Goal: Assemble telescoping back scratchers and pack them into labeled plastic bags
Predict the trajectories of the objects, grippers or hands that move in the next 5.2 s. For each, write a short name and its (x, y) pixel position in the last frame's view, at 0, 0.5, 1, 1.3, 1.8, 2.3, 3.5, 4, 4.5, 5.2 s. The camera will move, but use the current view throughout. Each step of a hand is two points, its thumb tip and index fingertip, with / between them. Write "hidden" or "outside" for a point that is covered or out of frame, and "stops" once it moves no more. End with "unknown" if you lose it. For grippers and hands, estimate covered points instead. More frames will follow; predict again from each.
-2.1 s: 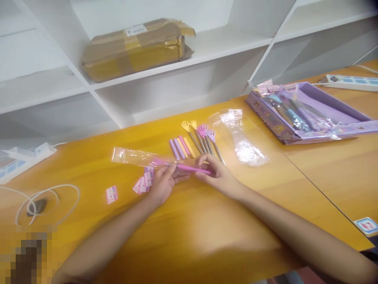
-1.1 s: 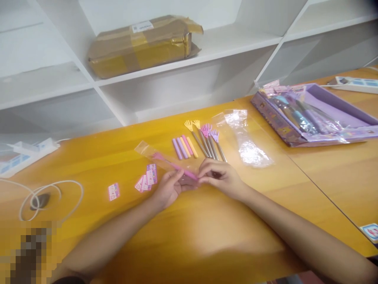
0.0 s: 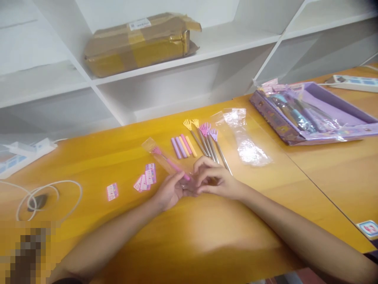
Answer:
pink back scratcher: (173, 166) (175, 163) (177, 162) (177, 162) (178, 162) (178, 161) (181, 165) (187, 167) (180, 167) (201, 187)
clear plastic bag: (169, 165) (171, 161) (171, 157) (172, 157) (171, 155) (171, 155) (174, 155) (185, 159) (174, 159) (197, 181)
left hand: (184, 171)/(188, 180) (191, 174)/(189, 173) (190, 173)/(190, 173) (195, 184)/(193, 177) (197, 184)/(194, 179) (198, 183)/(194, 178) (194, 182)/(193, 176) (198, 191)/(195, 191) (195, 183)/(194, 193) (201, 207)/(191, 214)
right hand: (198, 193)/(197, 188) (191, 181)/(194, 181) (189, 181)/(192, 181) (190, 181)/(193, 182) (188, 183)/(198, 178) (189, 182)/(201, 183) (194, 179)/(195, 188) (194, 188)/(191, 192) (193, 182)/(197, 189) (192, 178)/(197, 182)

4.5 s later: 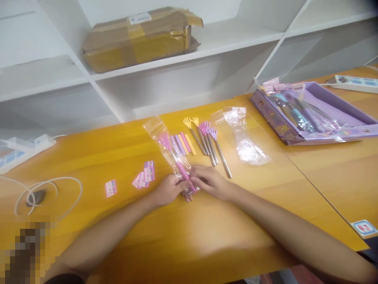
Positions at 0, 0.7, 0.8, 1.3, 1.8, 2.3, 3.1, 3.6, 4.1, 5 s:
pink back scratcher: (179, 165) (200, 185) (199, 187) (197, 204) (198, 203) (198, 203) (191, 202) (168, 201) (171, 208) (197, 228)
clear plastic bag: (172, 156) (195, 179) (195, 180) (192, 198) (193, 198) (192, 198) (185, 198) (164, 193) (168, 202) (194, 219)
pink label card: (149, 171) (149, 171) (149, 171) (149, 171) hidden hidden hidden hidden hidden (202, 165)
left hand: (193, 181)/(192, 191) (199, 205)/(189, 211) (188, 176)/(186, 182) (176, 165)/(179, 160) (173, 164)/(177, 156) (173, 164)/(177, 158) (163, 151)/(164, 154) (140, 146)/(146, 150) (148, 152)/(154, 157) (180, 173)/(188, 170)
right hand: (192, 180)/(195, 187) (191, 176)/(195, 179) (188, 181)/(191, 184) (187, 194)/(187, 195) (187, 195)/(188, 196) (187, 195)/(190, 196) (187, 200)/(192, 202) unknown

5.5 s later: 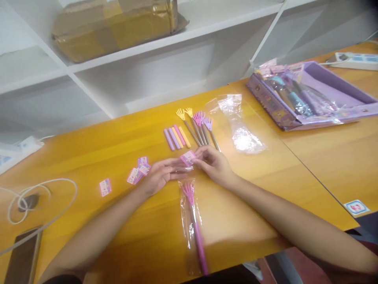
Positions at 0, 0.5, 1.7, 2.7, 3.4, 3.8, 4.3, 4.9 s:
pink back scratcher: (196, 226) (196, 228) (195, 230) (194, 229) (194, 227) (192, 220) (179, 219) (167, 216)
clear plastic bag: (191, 219) (192, 220) (191, 222) (190, 222) (189, 221) (188, 215) (176, 213) (164, 209)
pink label card: (188, 159) (185, 167) (184, 173) (183, 176) (184, 174) (186, 169) (184, 169) (179, 168)
left hand: (175, 168)/(185, 161) (174, 166)/(186, 161) (174, 167)/(186, 159) (178, 165)/(183, 157) (179, 167)/(184, 157) (185, 172)/(187, 167) (183, 172)/(185, 168) (180, 168)/(171, 174)
right hand: (193, 159)/(195, 156) (191, 164)/(186, 161) (192, 169)/(180, 167) (192, 176)/(179, 173) (189, 168)/(187, 156) (192, 166)/(189, 165) (193, 171)/(188, 172) (191, 181)/(188, 179)

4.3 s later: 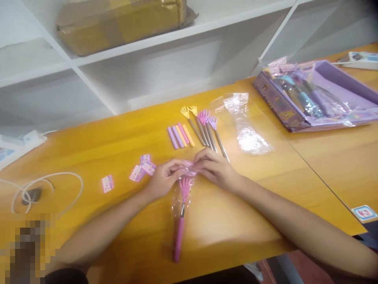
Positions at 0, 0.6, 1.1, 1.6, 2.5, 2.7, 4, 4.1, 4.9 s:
pink back scratcher: (181, 218) (169, 213) (178, 217) (177, 223) (178, 223) (179, 222) (223, 145) (296, 106) (318, 87)
clear plastic bag: (178, 211) (166, 207) (174, 212) (173, 217) (176, 216) (177, 215) (214, 134) (286, 90) (315, 84)
pink label card: (187, 167) (182, 166) (190, 168) (191, 174) (190, 174) (190, 173) (197, 111) (273, 56) hidden
left hand: (186, 170)/(188, 167) (183, 166)/(173, 172) (185, 169)/(172, 175) (193, 178)/(183, 171) (189, 175)/(185, 171) (189, 174)/(186, 169) (164, 161)/(165, 154) (170, 165)/(173, 160) (180, 176)/(184, 178)
right hand: (196, 170)/(192, 170) (194, 180)/(191, 178) (187, 170)/(200, 173) (187, 178)/(200, 180) (188, 181)/(200, 181) (189, 179)/(199, 179) (238, 161)/(234, 156) (299, 123)/(299, 119) (238, 123)/(234, 124)

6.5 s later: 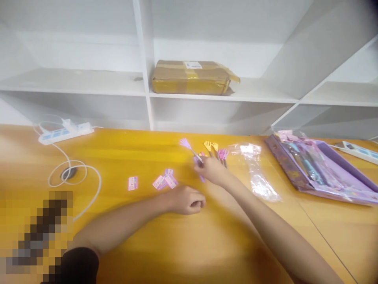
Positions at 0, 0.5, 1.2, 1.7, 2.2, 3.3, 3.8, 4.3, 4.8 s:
purple-claw telescoping metal rod: (197, 156) (215, 198) (256, 182) (264, 183) (262, 185) (257, 174) (254, 180) (250, 181) (247, 183)
purple handle grip: (199, 170) (208, 205) (208, 188) (205, 184) (202, 182) (202, 178) (204, 182) (201, 181) (201, 182)
left hand: (198, 205)/(201, 209) (211, 220)/(204, 207) (204, 189)/(204, 191) (202, 184)/(201, 188) (201, 182)/(201, 183) (200, 176)/(199, 183) (201, 180)/(200, 185) stops
right hand: (198, 164)/(199, 167) (208, 206)/(206, 210) (252, 180)/(232, 188) (257, 177)/(243, 183) (251, 179)/(237, 185) (282, 168)/(284, 170) (291, 171)/(275, 172) (282, 176)/(270, 178) (274, 179)/(264, 180)

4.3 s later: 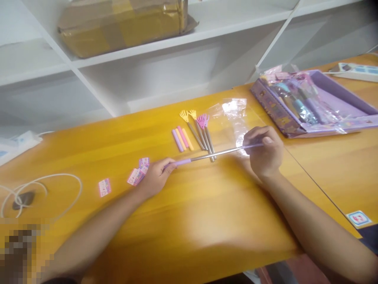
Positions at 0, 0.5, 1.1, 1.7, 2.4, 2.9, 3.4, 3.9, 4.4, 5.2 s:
purple-claw telescoping metal rod: (229, 151) (226, 155) (219, 159) (216, 165) (212, 169) (212, 170) (211, 171) (205, 168) (200, 168) (200, 179)
purple handle grip: (178, 164) (179, 165) (179, 167) (178, 169) (180, 173) (181, 173) (183, 174) (177, 175) (173, 174) hidden
left hand: (176, 164)/(177, 168) (177, 166)/(177, 169) (177, 166)/(178, 170) (178, 169)/(177, 174) (181, 172)/(181, 176) (181, 173)/(183, 176) (182, 174)/(184, 176) (183, 177)/(178, 173) (181, 175)/(182, 169) (186, 182)/(184, 179)
right hand: (264, 136)/(251, 140) (255, 143)/(244, 145) (242, 153)/(233, 150) (235, 162)/(231, 165) (225, 164)/(226, 169) (221, 166)/(224, 172) (217, 165)/(221, 171) (208, 163)/(210, 161) (208, 170)/(203, 163) (199, 180)/(193, 178)

